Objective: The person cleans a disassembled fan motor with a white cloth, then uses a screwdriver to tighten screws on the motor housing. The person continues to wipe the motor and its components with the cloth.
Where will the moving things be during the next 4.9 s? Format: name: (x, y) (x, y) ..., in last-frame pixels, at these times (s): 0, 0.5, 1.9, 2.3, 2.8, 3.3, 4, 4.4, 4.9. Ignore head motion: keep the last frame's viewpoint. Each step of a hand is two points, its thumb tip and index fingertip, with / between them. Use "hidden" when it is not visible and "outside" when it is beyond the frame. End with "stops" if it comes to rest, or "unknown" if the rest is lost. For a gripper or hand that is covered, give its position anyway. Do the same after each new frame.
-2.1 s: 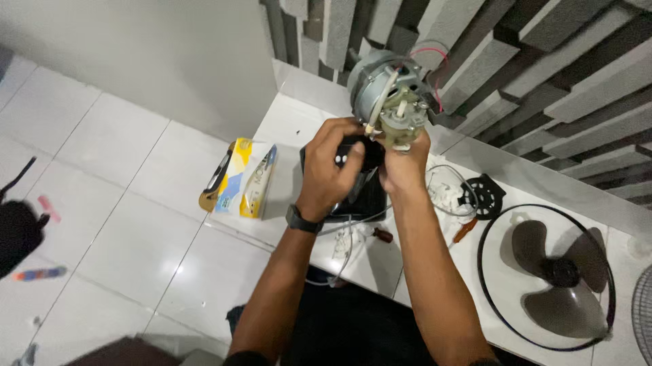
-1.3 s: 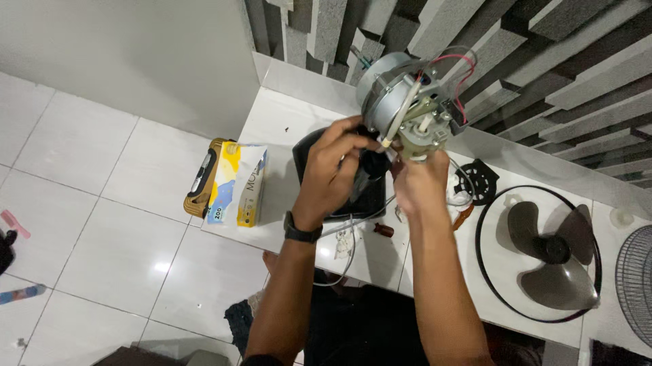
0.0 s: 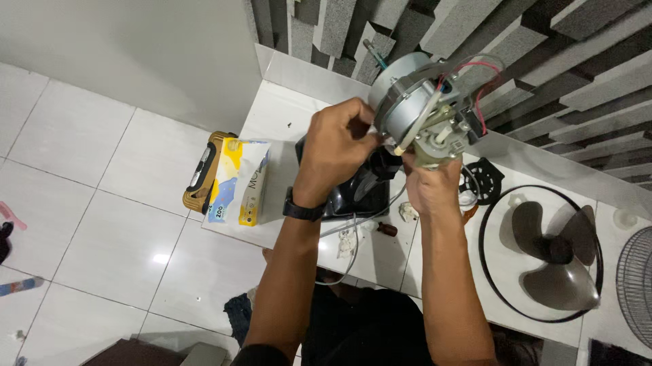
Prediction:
silver fan motor on black stand: (422, 107) (417, 108) (418, 117) (429, 120) (427, 118) (428, 122) (429, 128) (429, 121) (433, 122)
white wiping cloth: (357, 130) (350, 139) hidden (448, 189) (407, 175) (405, 176) hidden hidden hidden
left hand: (375, 135)/(368, 125) (351, 144)/(343, 130) (414, 169)/(410, 159) (413, 164)/(404, 155) (390, 167)/(398, 154) (400, 166)/(392, 151) (415, 170)/(386, 117) (415, 168)/(385, 124) (418, 167)/(385, 134)
right hand: (404, 156)/(425, 127) (419, 168)/(422, 149) (425, 157)/(425, 133) (443, 202)/(458, 195) (410, 183)/(417, 175) (406, 173)/(416, 164) (400, 170)/(413, 166) (403, 172)/(413, 165) (400, 167)/(411, 162)

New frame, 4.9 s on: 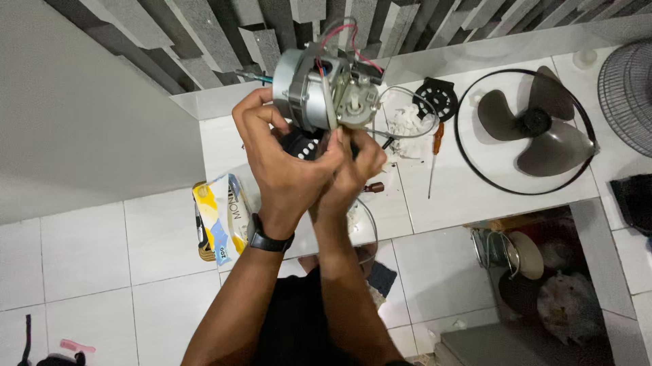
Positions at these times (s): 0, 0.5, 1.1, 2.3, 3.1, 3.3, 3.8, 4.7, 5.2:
silver fan motor on black stand: (324, 89) (325, 94) (323, 92) (324, 96) (331, 106) (335, 102) (331, 105) (348, 102) (338, 92)
white wiping cloth: hidden (386, 129) hidden (341, 73) (299, 83) (308, 53) (342, 61) (377, 59) (387, 73)
left hand: (336, 134)/(286, 123) (338, 135)/(289, 120) (338, 134)/(288, 121) (345, 132)/(291, 107) (347, 136)/(277, 99) (346, 139)/(281, 100) (339, 148)/(277, 107) (377, 126)/(359, 80) (363, 114)/(359, 97)
right hand: (333, 139)/(340, 129) (390, 143)/(391, 134) (368, 108)/(369, 87) (347, 90)/(340, 87) (321, 93)/(306, 90) (326, 36)/(309, 55) (364, 58)/(349, 55) (380, 34)/(372, 50) (372, 97)/(354, 85)

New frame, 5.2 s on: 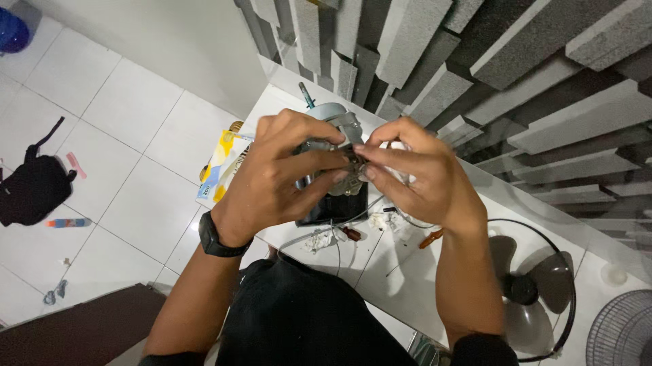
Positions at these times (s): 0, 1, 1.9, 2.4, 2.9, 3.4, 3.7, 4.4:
silver fan motor on black stand: (337, 145) (332, 147) (329, 149) (317, 142) stops
white wiping cloth: (395, 159) (391, 170) (389, 153) (422, 181) (402, 191) stops
left hand: (340, 179)/(343, 164) (329, 192)/(335, 167) (323, 205)/(327, 174) (289, 184)/(283, 163) (335, 274)/(348, 250) (371, 247)/(393, 234) (374, 221)/(395, 212) (333, 242)/(333, 230)
right hand: (367, 170)/(357, 149) (361, 170)/(359, 154) (356, 160)/(356, 154) (425, 190)/(411, 166) (407, 216)/(410, 204) (386, 249)/(396, 232) (393, 239)/(402, 230) (380, 254)/(381, 242)

